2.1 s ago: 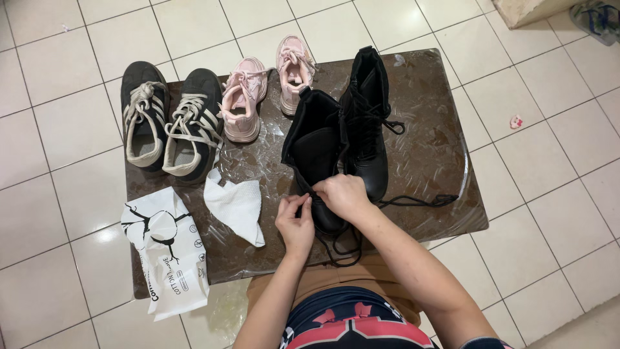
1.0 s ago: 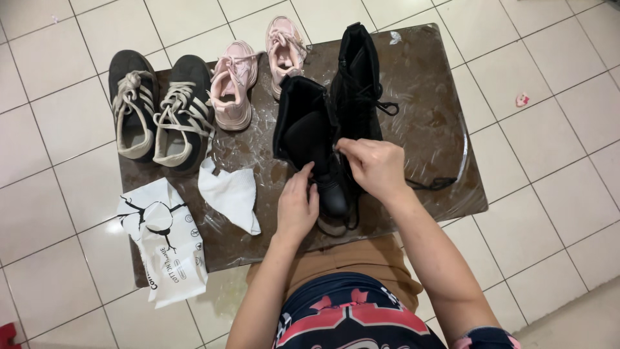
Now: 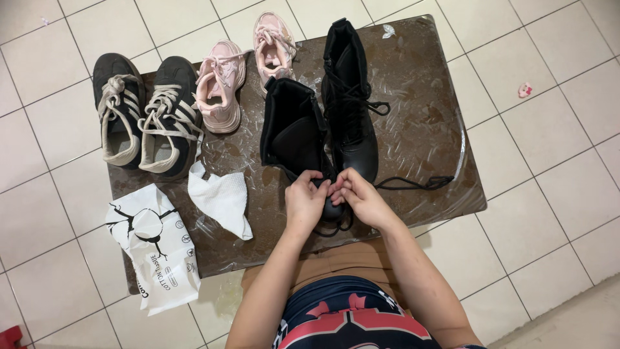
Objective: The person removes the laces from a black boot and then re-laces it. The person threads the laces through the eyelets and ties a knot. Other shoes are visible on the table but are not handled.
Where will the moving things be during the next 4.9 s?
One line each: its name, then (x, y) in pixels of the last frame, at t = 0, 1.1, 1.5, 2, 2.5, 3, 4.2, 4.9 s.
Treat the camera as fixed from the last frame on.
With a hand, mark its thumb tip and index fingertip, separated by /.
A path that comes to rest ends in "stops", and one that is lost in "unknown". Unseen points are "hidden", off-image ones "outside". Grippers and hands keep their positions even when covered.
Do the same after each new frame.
black boot: (300, 147) (307, 148) (305, 148) (304, 144) (307, 149) (304, 151) (301, 159) (305, 175)
black shoelace: (339, 225) (339, 226) (338, 225) (339, 221) (341, 222) (341, 222) (387, 191) (341, 231)
left hand: (327, 182)/(321, 177) (323, 184)/(324, 183) (326, 183)/(322, 176) (321, 179)/(323, 169) (323, 175)/(324, 169) (319, 176)/(321, 172) (301, 172)/(303, 167) (296, 74)/(306, 73)
right hand: (340, 189)/(336, 185) (336, 191)/(336, 186) (339, 180)/(340, 175) (336, 173)/(336, 170) (332, 173)/(335, 168) (329, 175)/(334, 170) (311, 200)/(334, 164) (343, 264)/(346, 256)

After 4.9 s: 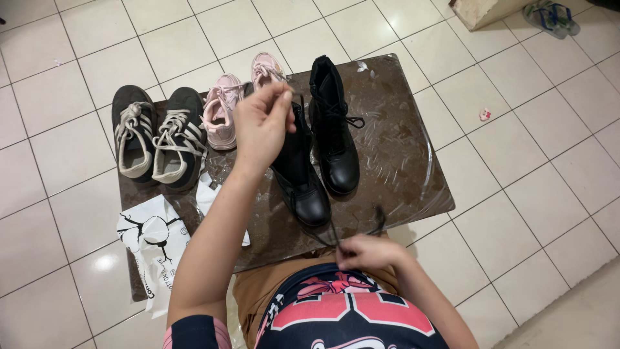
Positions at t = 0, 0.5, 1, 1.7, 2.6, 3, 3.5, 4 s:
black shoelace: (332, 228) (356, 245) (357, 231) stops
left hand: (288, 90)/(296, 90) (317, 75)/(317, 69) (303, 111)/(300, 102) (333, 205)/(332, 195) (296, 127)/(310, 121) (298, 118)/(298, 98) (299, 119)/(302, 103) (296, 124)/(297, 112)
right hand: (336, 266)/(339, 261) (308, 166)/(317, 143) (316, 119)/(302, 124) (343, 91)/(330, 88) (323, 121)/(312, 120) (317, 122)/(307, 116) (309, 120)/(299, 116) (305, 128)/(295, 132)

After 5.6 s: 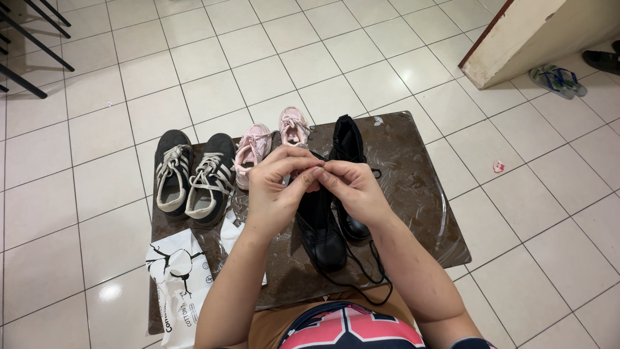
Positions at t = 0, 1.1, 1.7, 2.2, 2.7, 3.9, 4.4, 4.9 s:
black boot: (318, 213) (313, 206) (305, 190) stops
black shoelace: (376, 279) (341, 94) (387, 181) (448, 189) (338, 219) (340, 241) stops
left hand: (319, 168)/(320, 161) (345, 270)/(349, 256) (322, 225)/(304, 195) (339, 199)/(340, 191) (318, 211)/(329, 201) (311, 259)/(308, 259) (325, 265)/(336, 242) (323, 254)/(315, 229)
right hand: (321, 175)/(309, 174) (336, 68)/(336, 83) (378, 182)/(371, 194) (585, 210)/(563, 209) unknown

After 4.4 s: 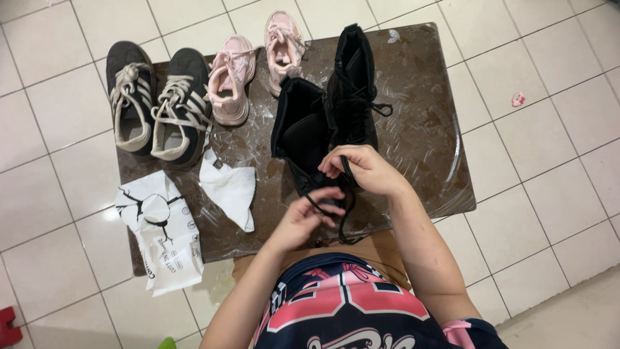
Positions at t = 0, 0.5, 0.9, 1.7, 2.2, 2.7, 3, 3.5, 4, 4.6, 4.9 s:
black boot: (304, 145) (306, 145) (308, 147) (306, 150) (306, 150) (308, 148) (305, 147) (306, 148) (313, 163) (320, 155) (320, 155)
black shoelace: (346, 199) (343, 193) (371, 176) (413, 236) (327, 232) (297, 198) (341, 224) (306, 218) (248, 113) (273, 94) (277, 94)
left hand: (327, 219)/(340, 196) (325, 206)/(317, 180) (337, 213)/(332, 195) (332, 204)/(324, 196) (300, 199)/(319, 181) (272, 208)/(289, 195) (319, 215)/(337, 206) (267, 235)/(286, 218) outside outside outside
right hand: (334, 158)/(327, 167) (339, 152)/(331, 163) (374, 128)/(355, 142) (392, 237)/(368, 233) (346, 196)/(329, 189) (322, 188)/(320, 172) (322, 187)/(317, 173) (318, 192)/(313, 188) (319, 235)/(307, 221) (360, 275)/(349, 272) (359, 273)/(354, 269)

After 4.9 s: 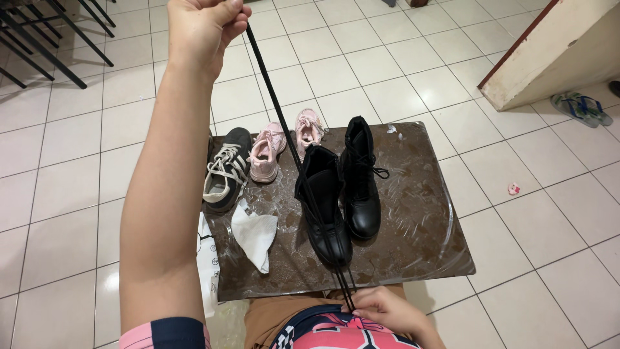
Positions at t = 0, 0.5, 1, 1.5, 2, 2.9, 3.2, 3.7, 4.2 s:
black shoelace: (291, 141) (297, 137) (332, 232) (358, 235) (361, 199) (364, 237) (359, 239) (345, 225) (344, 223)
left hand: outside (251, 6)/(253, 9) (187, 110)/(190, 107) (331, 207)/(346, 196) (312, 186)/(317, 179) (345, 237)/(360, 225) (339, 215)/(327, 212) (333, 199)/(338, 193) (335, 193)/(337, 186)
right hand: (356, 316)/(351, 313) (359, 306)/(354, 305) (480, 297)/(467, 282) (375, 230)/(366, 227) (418, 223)/(410, 217) (358, 196)/(351, 199) (365, 196)/(363, 191) (353, 206)/(356, 200) (341, 200)/(345, 195)

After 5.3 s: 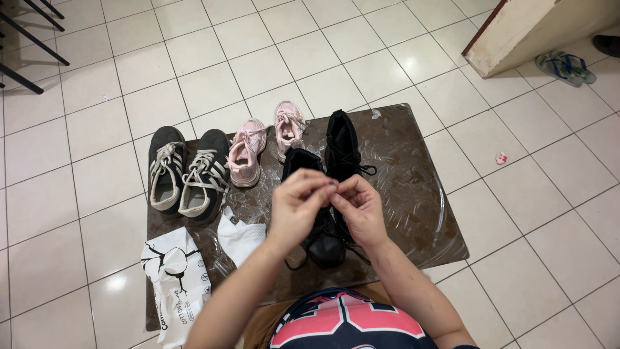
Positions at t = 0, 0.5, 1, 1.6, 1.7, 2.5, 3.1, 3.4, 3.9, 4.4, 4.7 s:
black boot: (318, 218) (318, 218) (318, 218) (318, 218) (318, 218) (294, 204) (303, 189) stops
black shoelace: (341, 238) (304, 144) (288, 158) (309, 162) (298, 167) (279, 171) (290, 196) stops
left hand: (330, 186)/(333, 178) (264, 27)/(269, 33) (174, 42)/(178, 51) (303, 186)/(301, 181) (321, 216)/(320, 207) (317, 225)/(315, 225) (309, 217)/(315, 211) (308, 217)/(315, 212) (307, 219)/(315, 211) (305, 220)/(313, 211) (311, 217)/(314, 210)
right hand: (335, 196)/(337, 190) (332, 223)/(321, 233) (392, 250)/(379, 265) (338, 167)/(338, 186) (313, 171)/(316, 191) (277, 177)/(284, 192) (329, 224)/(329, 214) (330, 222)/(331, 218) (323, 227)/(329, 217) (321, 227)/(327, 217) (317, 223)/(316, 219)

